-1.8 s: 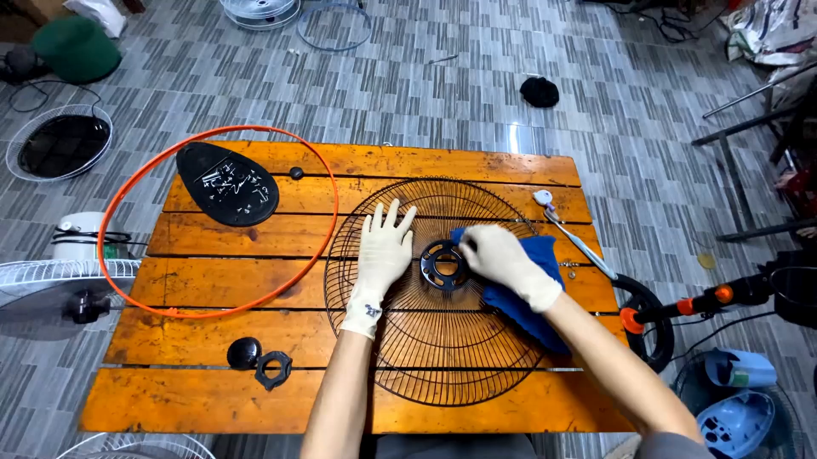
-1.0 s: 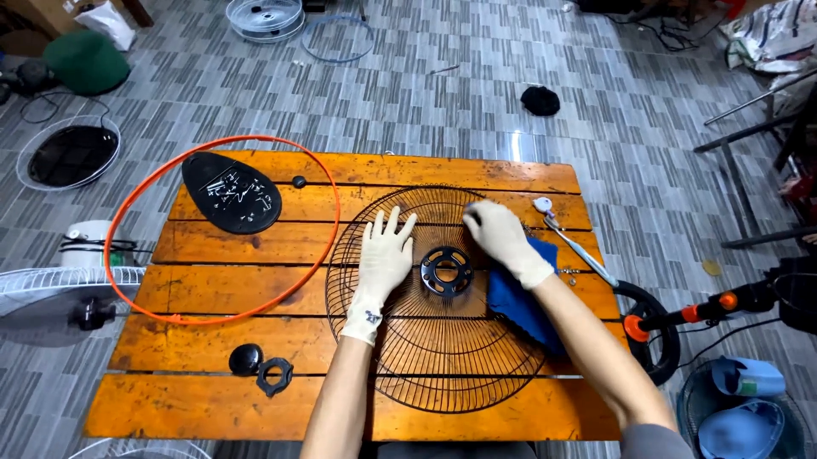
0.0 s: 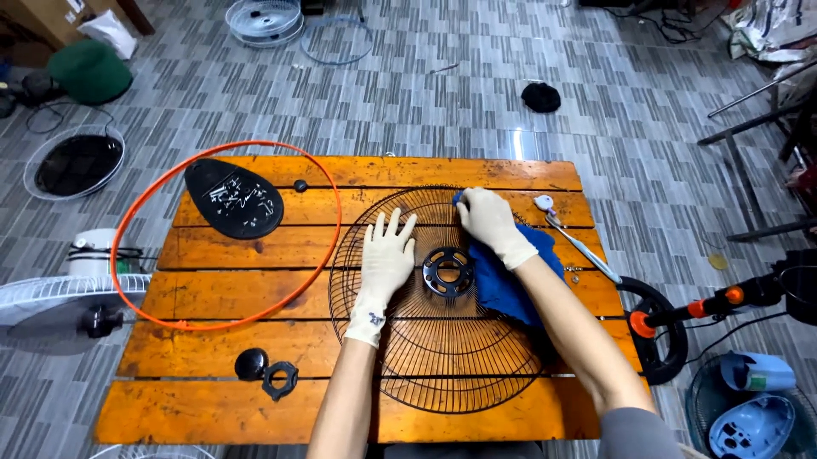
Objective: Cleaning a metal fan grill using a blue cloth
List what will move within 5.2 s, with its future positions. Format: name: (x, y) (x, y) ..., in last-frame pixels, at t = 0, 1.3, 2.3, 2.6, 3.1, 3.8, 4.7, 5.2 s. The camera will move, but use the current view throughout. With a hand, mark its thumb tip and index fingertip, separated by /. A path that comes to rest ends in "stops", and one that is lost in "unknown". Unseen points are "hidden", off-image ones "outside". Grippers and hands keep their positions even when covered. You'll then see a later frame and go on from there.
blue cloth: (513, 273) (510, 270) (524, 268) (517, 264) (522, 264) (518, 256) (510, 255) (511, 252)
right hand: (458, 206)/(464, 204) (454, 207)/(455, 203) (449, 239)/(451, 235) (450, 223)/(451, 218) (452, 213)/(454, 210) (444, 200)/(448, 199) (460, 232)/(460, 225) (442, 246)/(439, 236)

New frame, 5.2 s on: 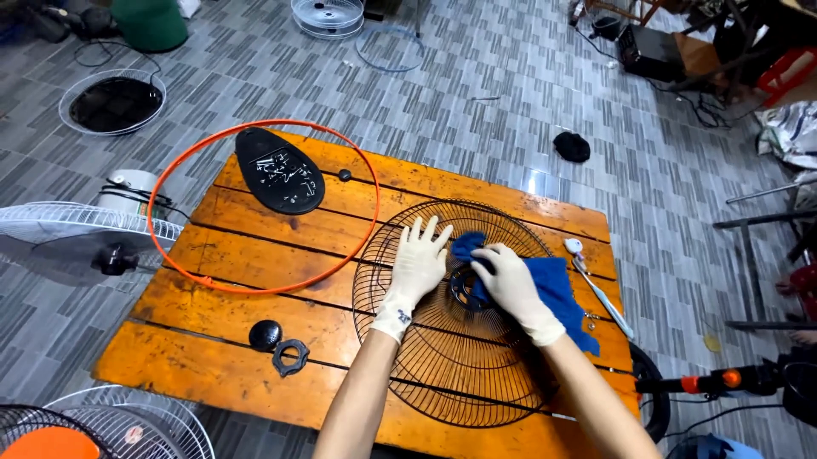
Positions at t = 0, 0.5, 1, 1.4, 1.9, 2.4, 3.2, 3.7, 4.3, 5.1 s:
blue cloth: (539, 286) (524, 278) (529, 284) (523, 272) (532, 281) (527, 276) (523, 269) (519, 267) (522, 269) (513, 268)
left hand: (446, 251)/(452, 229) (445, 252)/(451, 229) (446, 252)/(453, 228) (446, 253)/(453, 229) (448, 252)/(453, 228) (446, 253)/(452, 228) (447, 252)/(447, 224) (447, 252)/(447, 224) (446, 253)/(446, 225) (427, 243)/(422, 215)
right hand: (472, 264)/(471, 255) (466, 248)/(467, 244) (472, 280)/(472, 268) (484, 253)/(482, 247) (468, 240)/(468, 236) (469, 258)/(469, 254) (468, 254)/(469, 249) (465, 234)/(468, 233) (460, 230)/(462, 228) (461, 254)/(461, 249)

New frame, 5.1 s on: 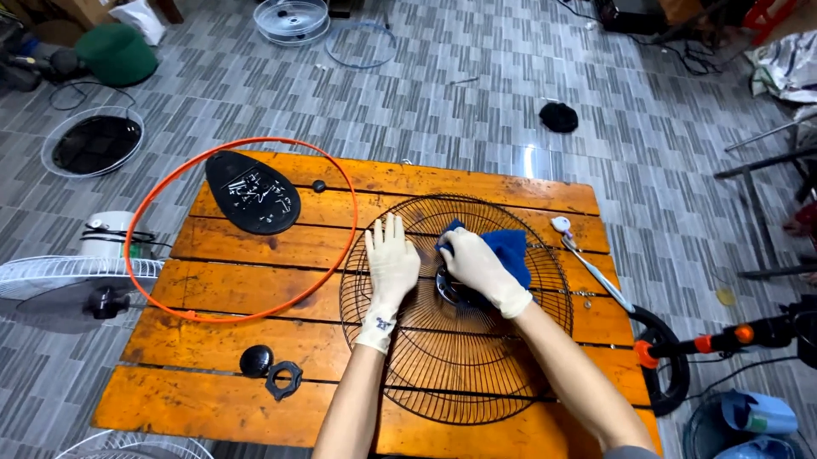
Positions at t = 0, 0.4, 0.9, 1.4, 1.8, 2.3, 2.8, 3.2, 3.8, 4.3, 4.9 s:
blue cloth: (498, 258) (489, 249) (490, 255) (500, 264) (495, 262) (495, 261) (485, 254) stops
right hand: (443, 251)/(443, 245) (419, 212)/(420, 210) (442, 253)/(443, 249) (443, 263)/(444, 258) (437, 257)/(436, 253) (443, 266)/(445, 261) (406, 224)/(407, 220) (422, 248)/(421, 241) (436, 259)/(438, 255) (435, 253)/(437, 252) (430, 243)/(432, 243)

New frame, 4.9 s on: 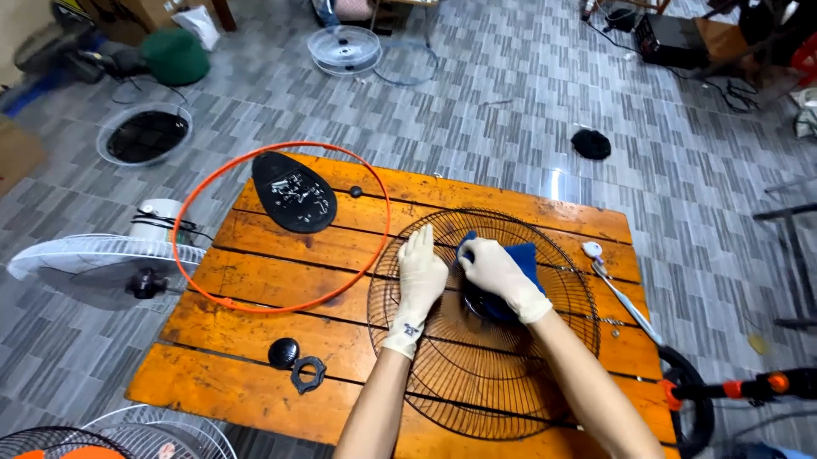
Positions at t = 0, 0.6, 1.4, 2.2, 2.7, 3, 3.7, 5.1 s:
blue cloth: (511, 270) (510, 274) (511, 275) (522, 279) (510, 278) (540, 303) (538, 314) (475, 262)
left hand: (430, 257)/(430, 225) (431, 258)/(430, 225) (431, 258)/(431, 225) (431, 257)/(430, 225) (429, 256)/(428, 224) (445, 255)/(445, 234) unknown
right hand: (459, 255)/(461, 255) (448, 235)/(449, 230) (474, 272)/(472, 268) (468, 252)/(468, 248) (475, 271)/(473, 261) (542, 264)/(542, 243) (537, 303)/(549, 270) (433, 256)/(430, 247)

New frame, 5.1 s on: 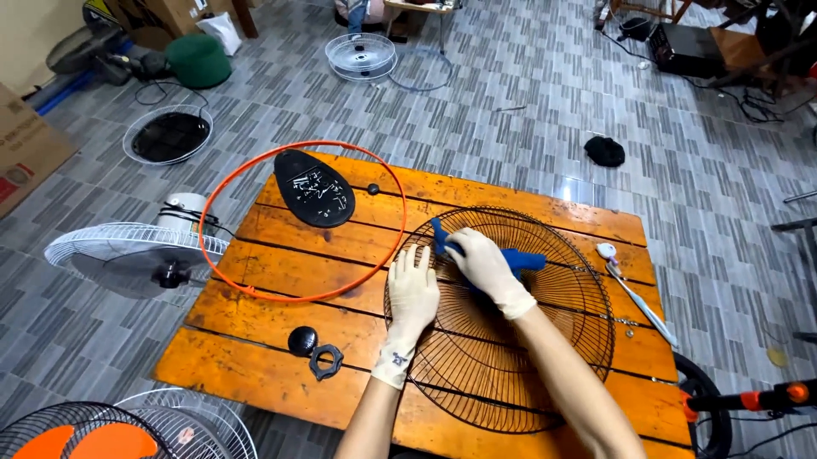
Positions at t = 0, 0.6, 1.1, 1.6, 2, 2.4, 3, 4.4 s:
blue cloth: (493, 260) (506, 273) (502, 271) (494, 268) (505, 276) (501, 272) stops
right hand: (451, 253)/(448, 245) (474, 275)/(474, 267) (474, 275)/(472, 269) (441, 259)/(440, 251) (479, 283)/(480, 277) (457, 272)/(456, 265) (478, 282)/(479, 275) (441, 275)/(438, 265)

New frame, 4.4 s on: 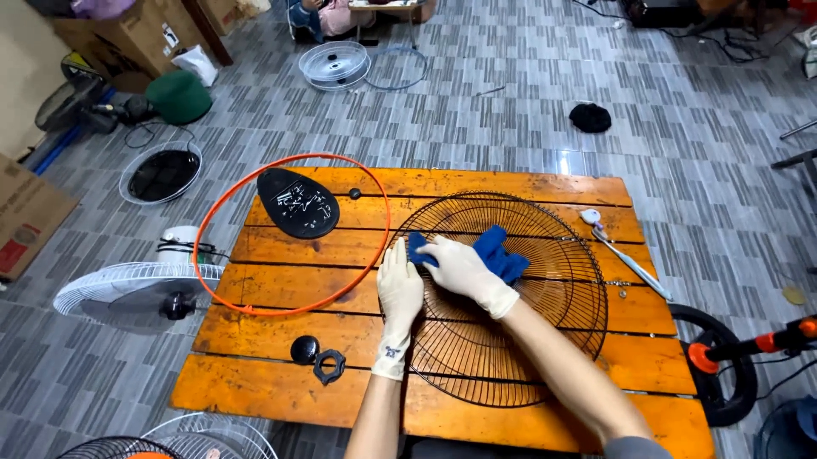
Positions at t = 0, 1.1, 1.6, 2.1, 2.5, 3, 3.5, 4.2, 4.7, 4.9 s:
blue cloth: (480, 255) (485, 258) (491, 262) (487, 263) (479, 259) (504, 242) (471, 249) (485, 258) (491, 265) (478, 267)
right hand: (425, 264)/(421, 256) (459, 261)/(458, 253) (470, 270)/(470, 264) (460, 269)/(458, 263) (435, 266)/(433, 260) (483, 243)/(483, 213) (420, 257)/(415, 250) (432, 279)/(428, 267) (449, 286)/(439, 278) (419, 292)/(413, 281)

